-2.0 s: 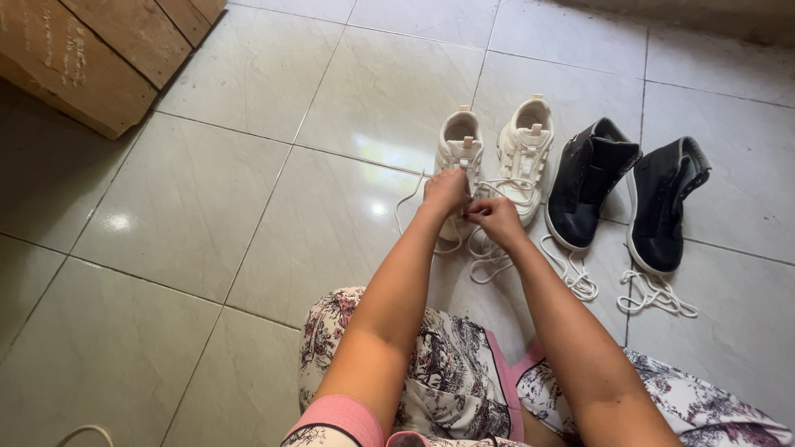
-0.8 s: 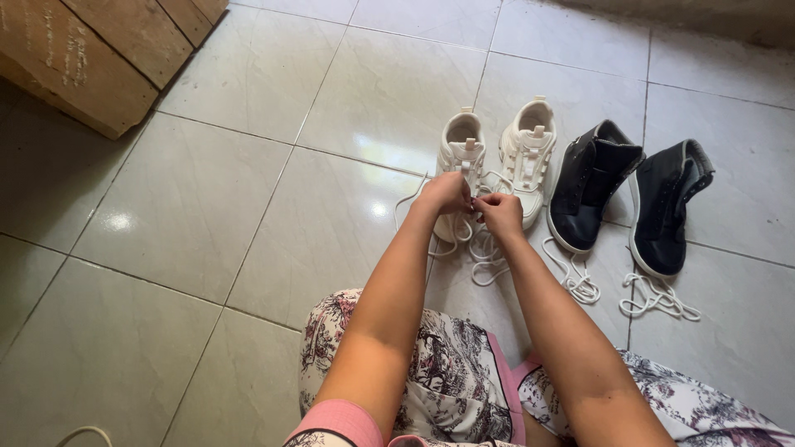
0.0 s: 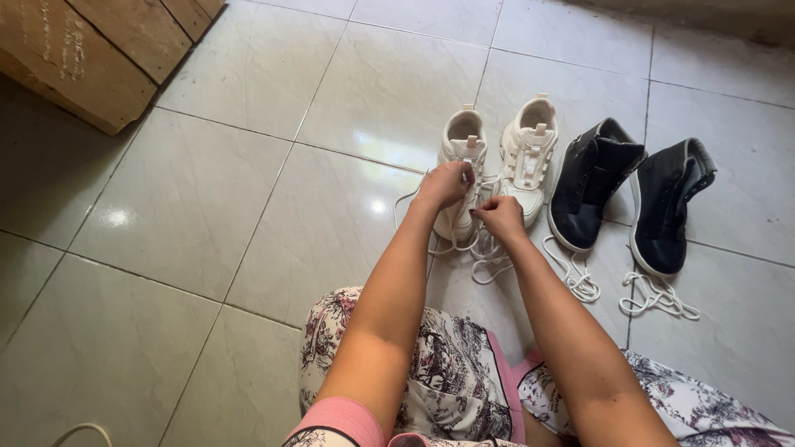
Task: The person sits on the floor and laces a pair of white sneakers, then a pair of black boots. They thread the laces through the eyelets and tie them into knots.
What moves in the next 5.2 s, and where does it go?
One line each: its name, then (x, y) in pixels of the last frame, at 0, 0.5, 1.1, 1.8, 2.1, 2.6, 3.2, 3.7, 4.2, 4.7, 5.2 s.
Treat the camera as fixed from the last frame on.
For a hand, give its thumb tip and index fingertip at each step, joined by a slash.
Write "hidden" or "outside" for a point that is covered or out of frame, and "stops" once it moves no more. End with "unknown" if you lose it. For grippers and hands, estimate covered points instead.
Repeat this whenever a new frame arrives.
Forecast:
left hand: (464, 185)/(470, 182) (468, 188)/(465, 186) (469, 208)/(467, 199) (469, 200)/(468, 197) (471, 203)/(464, 191) (467, 222)/(466, 207) (450, 196)/(441, 183) (438, 204)/(438, 200) (442, 181)/(441, 168) (459, 168)/(450, 134) (457, 171)/(452, 135)
right hand: (475, 212)/(481, 213) (476, 210)/(478, 211) (480, 211)/(476, 209) (477, 210)/(481, 209) (471, 218)/(476, 214) (477, 202)/(481, 204) (481, 193)/(490, 198) (491, 184)/(494, 187) (489, 193)/(481, 189) (486, 195)/(489, 198) (470, 201)/(473, 193)

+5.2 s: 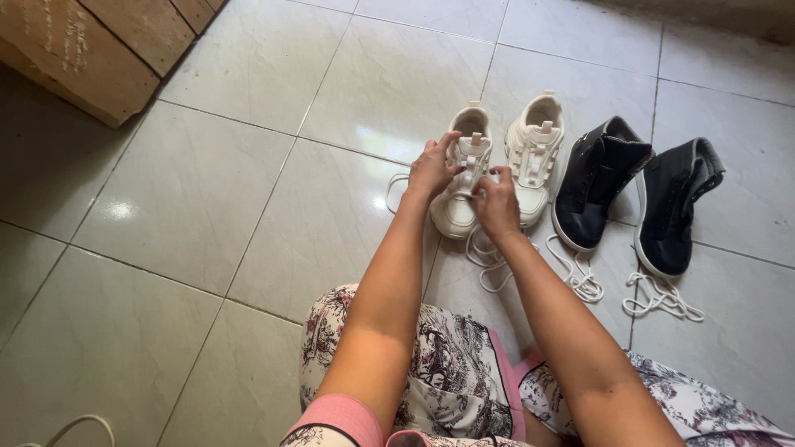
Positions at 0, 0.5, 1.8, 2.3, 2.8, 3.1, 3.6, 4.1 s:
white shoelace: (472, 196) (484, 192) (479, 197) (492, 196) (510, 190) (511, 185) (485, 191) (502, 178)
left hand: (461, 169)/(457, 132) (456, 162)/(456, 133) (462, 160)/(467, 130) (460, 160)/(461, 135) (460, 162)/(455, 133) (467, 194)/(464, 186) (465, 157)/(458, 125) (449, 148)/(455, 118)
right hand: (473, 199)/(477, 191) (486, 195)/(488, 183) (471, 200)/(473, 197) (507, 177)/(513, 172) (542, 162)/(552, 159) (531, 163)/(543, 154) (477, 196)/(472, 186) (501, 176)/(501, 173)

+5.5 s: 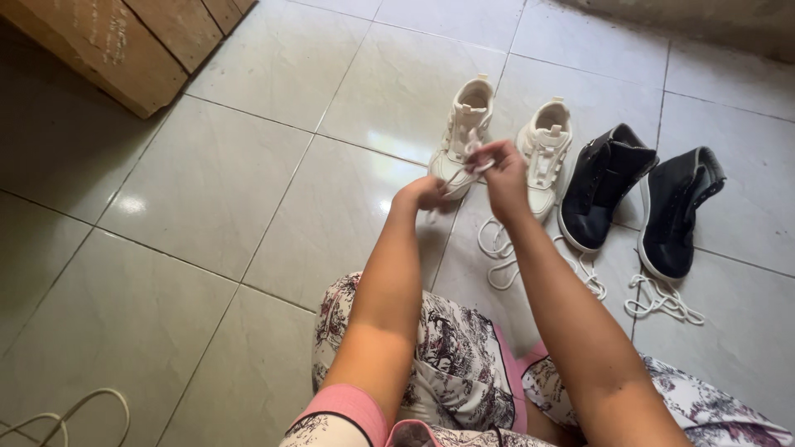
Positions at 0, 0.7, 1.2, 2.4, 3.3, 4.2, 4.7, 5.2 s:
white shoelace: (462, 178) (422, 216) (426, 223) (447, 230) stops
white shoelace: (662, 302) (662, 302) (662, 302) (662, 302) (662, 302) (692, 255) (644, 251) (640, 279)
left hand: (452, 203)/(446, 203) (426, 193)/(395, 183) (424, 198)/(406, 189) (525, 277)/(537, 248) (521, 269)/(528, 244) (564, 319)/(584, 307) (566, 308)/(579, 296) (599, 298)/(607, 284)
right hand: (479, 164)/(481, 153) (431, 234)/(417, 203) (439, 233)/(441, 216) (592, 287)/(572, 259) (666, 285)/(678, 280) (695, 254)/(700, 245) (628, 264)/(667, 240) (654, 280)/(656, 276)

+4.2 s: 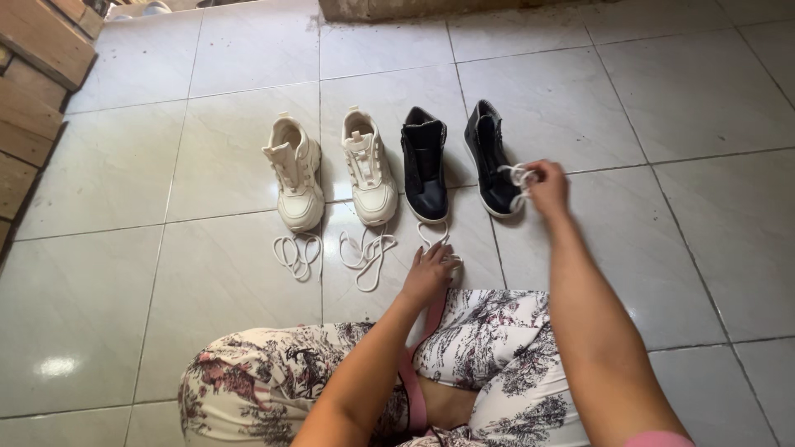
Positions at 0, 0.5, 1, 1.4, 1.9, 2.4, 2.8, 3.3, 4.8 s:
white shoelace: (519, 181) (487, 195) (493, 218) (514, 188) (511, 192) (502, 207) (506, 216) (528, 204) (533, 236)
black high-top boot: (492, 159) (492, 159) (492, 159) (492, 159) (492, 159) (492, 159) (492, 159) (492, 159) (493, 182)
left hand: (449, 281)/(459, 263) (446, 271)/(451, 256) (460, 250)/(462, 236) (502, 195)/(510, 196) (491, 186)/(495, 190) (466, 174)/(470, 173) (467, 183)/(474, 184) (505, 223)/(508, 224) (503, 220)/(503, 200)
right hand: (526, 179)/(525, 171) (485, 210)/(502, 177) (508, 214)/(508, 210) (526, 182)/(527, 173) (527, 183)/(526, 175) (561, 181)/(555, 179) (551, 196)/(550, 187) (559, 165)/(554, 160) (521, 205)/(519, 200)

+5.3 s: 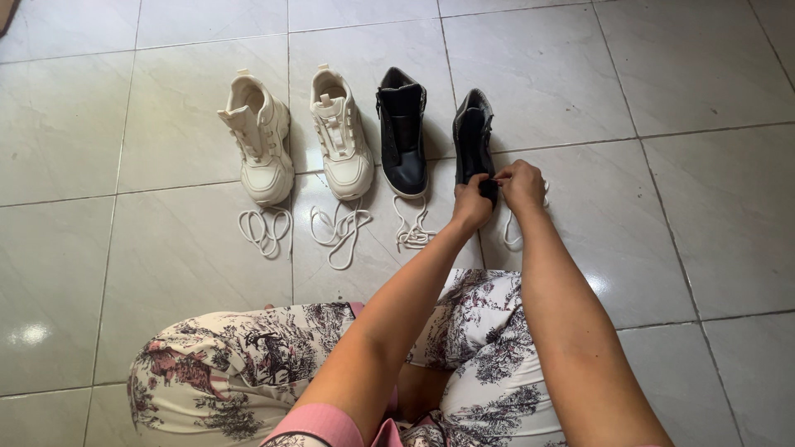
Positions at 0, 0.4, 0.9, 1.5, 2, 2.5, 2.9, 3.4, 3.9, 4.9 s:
white shoelace: (511, 217) (511, 218) (510, 216) (515, 206) (516, 207) (514, 207) (516, 199) (512, 201) (511, 198) (516, 193)
left hand: (484, 201)/(485, 175) (481, 200)/(485, 176) (469, 185)/(481, 174) (473, 182)/(478, 173) (474, 180)/(477, 177) (476, 180)/(478, 180) (474, 182)/(472, 180) (462, 182)/(458, 180) (456, 183)/(452, 177) (454, 185)/(452, 178)
right hand: (498, 181)/(499, 177) (495, 181)/(497, 175) (497, 184)/(493, 177) (491, 185)/(491, 173) (485, 187)/(492, 170) (493, 183)/(499, 171) (493, 182)/(497, 169) (475, 178)/(473, 174) (475, 176)/(474, 172) (465, 179)/(464, 177)

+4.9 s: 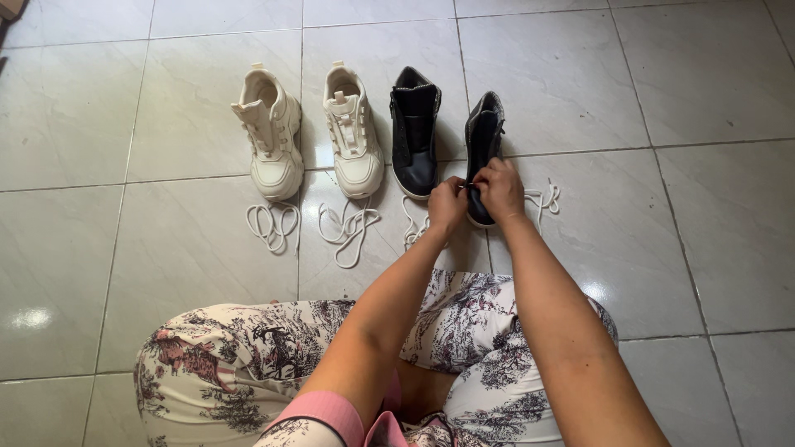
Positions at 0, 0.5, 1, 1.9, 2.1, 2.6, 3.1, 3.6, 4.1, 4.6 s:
white shoelace: (528, 199) (530, 198) (533, 200) (512, 204) (511, 200) (509, 188) (498, 183) (496, 184) (488, 176) (486, 171)
left hand: (465, 189)/(463, 182) (460, 185)/(458, 184) (449, 153)/(452, 153) (448, 156)/(454, 144) (449, 158)/(457, 152) (474, 158)/(478, 156) (483, 155)/(486, 151) (485, 155)/(486, 153) (494, 144)/(494, 140) (494, 140)/(498, 139)
right hand: (477, 183)/(475, 180) (477, 187)/(474, 180) (476, 201)/(481, 174) (543, 200)/(549, 192) (545, 205)/(551, 193) (519, 160)/(517, 149) (501, 163)/(510, 145) (498, 162)/(510, 143) (470, 205)/(471, 182) (469, 185)/(473, 177)

